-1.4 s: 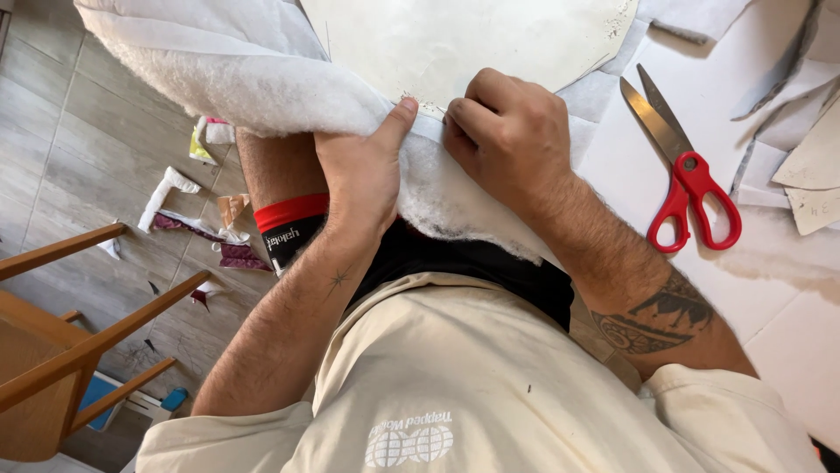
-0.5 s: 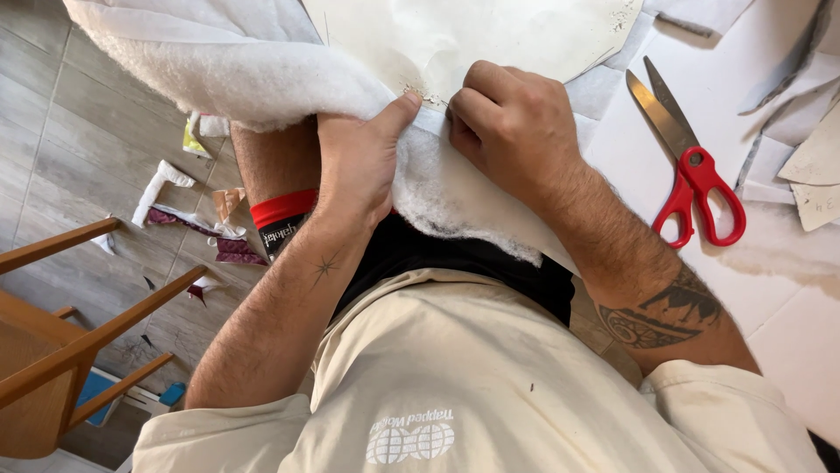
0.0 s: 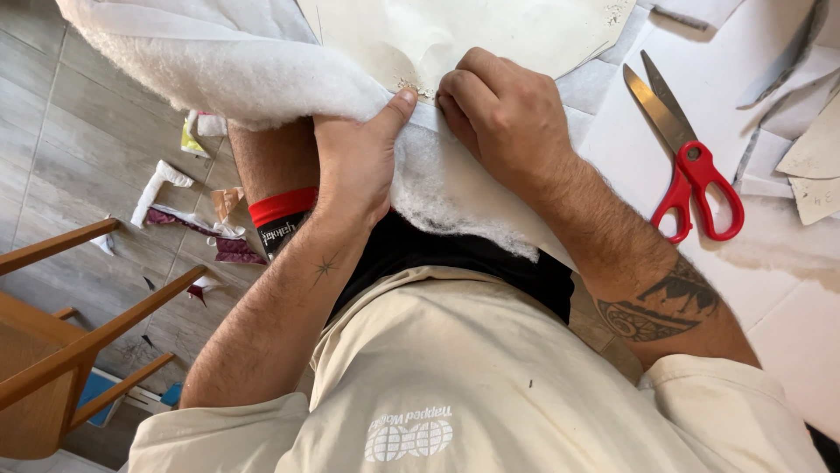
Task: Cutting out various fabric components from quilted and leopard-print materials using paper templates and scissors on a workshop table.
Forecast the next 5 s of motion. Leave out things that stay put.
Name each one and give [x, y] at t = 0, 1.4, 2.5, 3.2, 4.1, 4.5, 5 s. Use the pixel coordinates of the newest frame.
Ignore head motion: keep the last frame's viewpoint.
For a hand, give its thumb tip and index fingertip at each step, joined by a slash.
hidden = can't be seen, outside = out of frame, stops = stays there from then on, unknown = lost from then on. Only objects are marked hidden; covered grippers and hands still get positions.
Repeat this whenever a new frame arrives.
red-handled scissors: [692, 152] [754, 168] [611, 186] [583, 185] [529, 164] [503, 156] [465, 143]
cream paper template pinned to a quilted fabric piece: [466, 24] [439, 39] stops
large white quilted fabric sheet: [223, 50] [264, 100] stops
left hand: [412, 91]/[378, 67] [504, 218]/[513, 211] [489, 235]/[510, 226] [481, 242]/[506, 230] [476, 248]/[505, 228] [482, 249]/[503, 228] [485, 250]/[506, 232]
right hand: [444, 84]/[453, 90] [749, 246]/[737, 177] [635, 243]/[627, 213] [614, 231]/[618, 215] [559, 212]/[601, 196] [543, 204]/[586, 188] [508, 198]/[552, 181]

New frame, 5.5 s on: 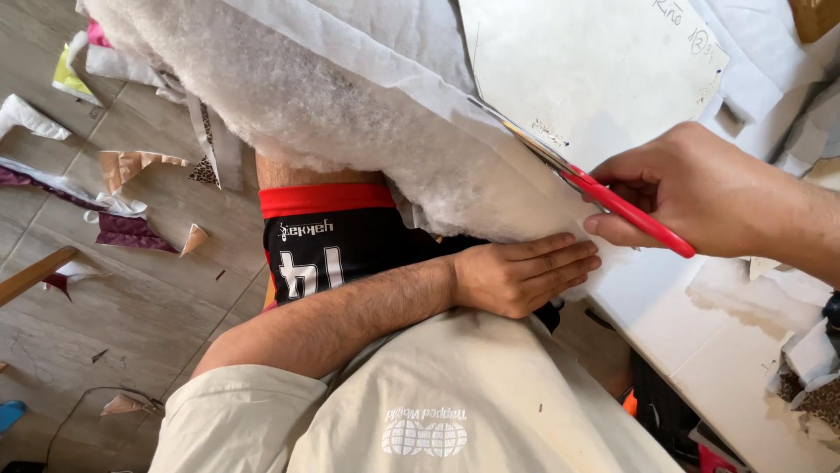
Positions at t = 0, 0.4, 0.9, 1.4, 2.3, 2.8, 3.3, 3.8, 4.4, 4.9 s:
red-handled scissors: [572, 172] [553, 152] [581, 229] [588, 228] [480, 106] [421, 137] [375, 198] [769, 207] [601, 319] [619, 301]
large white quilted fabric sheet: [341, 66] [341, 66] [313, 57] [287, 18] [309, 5] [284, 13] outside stops
white batting scrap: hidden hidden hidden hidden [359, 205] [383, 227] [403, 302] [120, 228] hidden hidden
left hand: [565, 286]/[592, 270] [561, 285]/[594, 268] [513, 330]/[522, 317] [403, 225]/[340, 162] [399, 223]/[385, 241] [392, 261]/[400, 276] [404, 349]/[409, 338] [193, 292]/[181, 234] [537, 138]/[614, 69] [550, 191]/[584, 154]
right hand: [587, 228]/[639, 223] [562, 207]/[605, 203] [589, 285]/[641, 274] [591, 281]/[635, 273] [509, 155]/[563, 116] [452, 194]/[509, 148] [413, 244]/[445, 215] [720, 255]/[691, 227] [578, 351]/[567, 333] [604, 333]/[592, 311]

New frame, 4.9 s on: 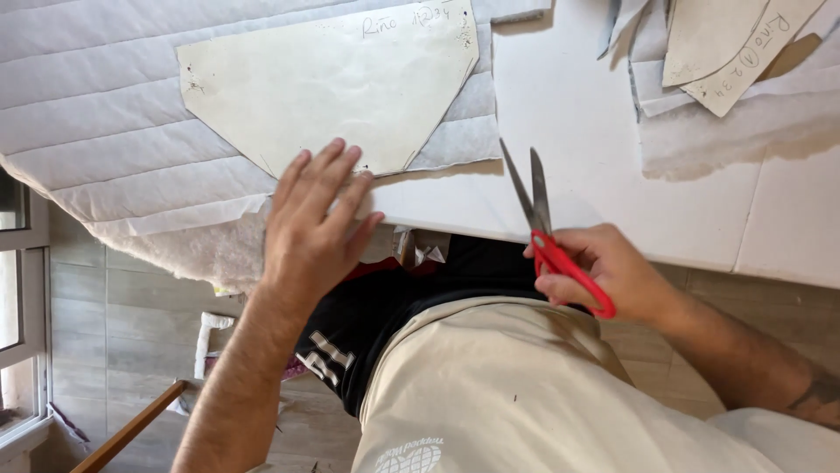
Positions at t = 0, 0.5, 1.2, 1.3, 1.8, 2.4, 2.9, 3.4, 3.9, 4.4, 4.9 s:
red-handled scissors: [541, 242] [534, 121] [527, 114] [507, 88] [499, 68] [498, 51] [499, 43] [522, 46] [549, 5] [554, 2] [528, 9]
left hand: [386, 204]/[372, 171] [484, 143]/[490, 133] [479, 137]/[485, 136] [480, 138]/[487, 135] [477, 134]/[484, 134] [478, 140]/[483, 137] [470, 137]/[474, 133] [444, 148]/[432, 37] [446, 131]/[425, 34] [444, 131]/[424, 46] [444, 130]/[426, 47]
right hand: [537, 279]/[527, 264] [536, 151]/[541, 177] [519, 147]/[529, 174] [501, 118]/[512, 149] [484, 102]/[493, 129] [483, 93]/[496, 117] [497, 85]/[535, 110] [526, 87]/[542, 96] [576, 30]/[580, 29] [597, 17]/[601, 8] [571, 18]/[567, 8]

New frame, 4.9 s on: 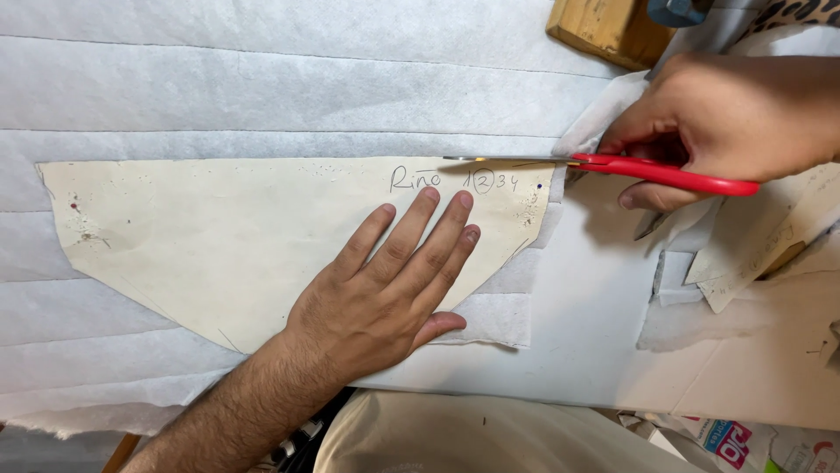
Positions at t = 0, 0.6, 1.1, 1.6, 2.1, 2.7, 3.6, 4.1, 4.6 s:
red-handled scissors: [584, 162] [568, 154] [549, 149] [501, 144] [466, 142] [426, 140] [328, 133] [273, 123] [230, 124]
left hand: [471, 321]/[473, 230] [470, 320]/[476, 229] [471, 317]/[476, 231] [471, 319]/[468, 237] [474, 319]/[471, 236] [475, 319]/[473, 233] [478, 316]/[475, 234] [479, 313]/[471, 232] [469, 301]/[464, 236]
right hand: [634, 208]/[630, 186] [608, 208]/[615, 174] [587, 199]/[571, 163] [547, 200]/[525, 157] [512, 199]/[488, 157] [469, 199]/[455, 167] [376, 186]/[380, 159] [329, 180]/[322, 151] [293, 179]/[268, 153]

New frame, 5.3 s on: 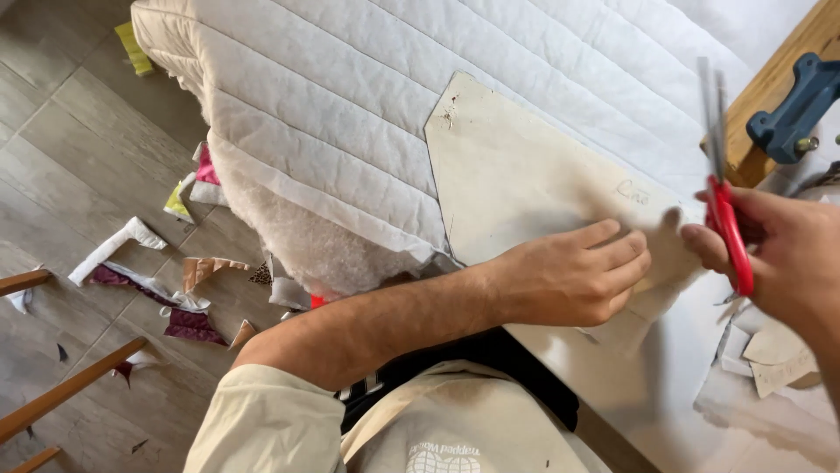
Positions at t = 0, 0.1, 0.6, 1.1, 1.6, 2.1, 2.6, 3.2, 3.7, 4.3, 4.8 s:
red-handled scissors: [718, 191] [768, 232] [447, 359] [402, 328] [401, 309] [402, 294] [393, 235] [395, 205] [402, 185] [410, 167] [415, 150]
large white quilted fabric sheet: [381, 92] [381, 92] [381, 92] [381, 92] [326, 114] [320, 114] [305, 101] [293, 71] [284, 66] [277, 67] [267, 74]
left hand: [620, 269]/[620, 267] [588, 289]/[602, 265] [401, 254]/[416, 227] [385, 266]/[396, 251] [379, 284]/[392, 262] [366, 291]/[381, 264] [339, 263]/[364, 242] [320, 239]/[333, 223] [315, 238]/[323, 223] [314, 252]/[324, 232] [317, 249]/[325, 238]
right hand: [687, 229]/[704, 210] [712, 268]/[724, 244] [438, 402]/[441, 397] [383, 357]/[385, 363] [382, 339]/[385, 353] [374, 313]/[383, 334] [369, 256]/[372, 272] [367, 223]/[364, 247] [370, 187]/[364, 216] [377, 171]/[379, 203] [383, 153]/[388, 176]

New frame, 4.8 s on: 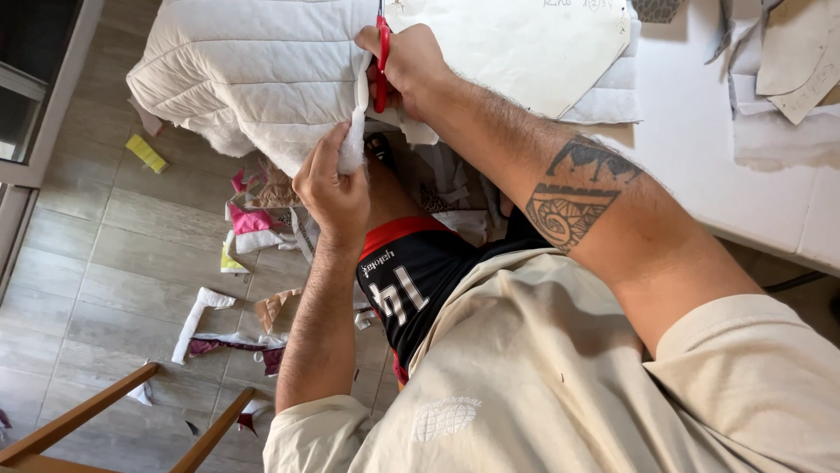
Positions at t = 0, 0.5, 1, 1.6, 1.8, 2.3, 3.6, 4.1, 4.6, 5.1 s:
red-handled scissors: [382, 26] [383, 27] [431, 131] [600, 199] [572, 77] outside [674, 135] [689, 192] [693, 184] [698, 142]
cream paper template pinned to a quilted fabric piece: [512, 39] [512, 39] [512, 39] [512, 39] [512, 39] [512, 39] [527, 49] [539, 57] [578, 91] [529, 5]
large white quilted fabric sheet: [256, 63] [256, 68] [269, 51] outside stops
left hand: [346, 149]/[347, 124] [343, 151]/[347, 123] [353, 108]/[334, 74] [472, 61]/[441, 28] [431, 19]/outside [421, 20]/outside [452, 6]/outside [468, 40]/[459, 20] [540, 97]/[520, 99] [544, 75]/[514, 78]
right hand: [361, 42]/[372, 60] [365, 51]/[380, 64] [418, 161]/[436, 182] [605, 229]/[597, 216] [580, 114]/[574, 107] outside [696, 159]/[671, 160] [706, 223]/[682, 216] [708, 215]/[677, 208] [698, 178]/[677, 175]

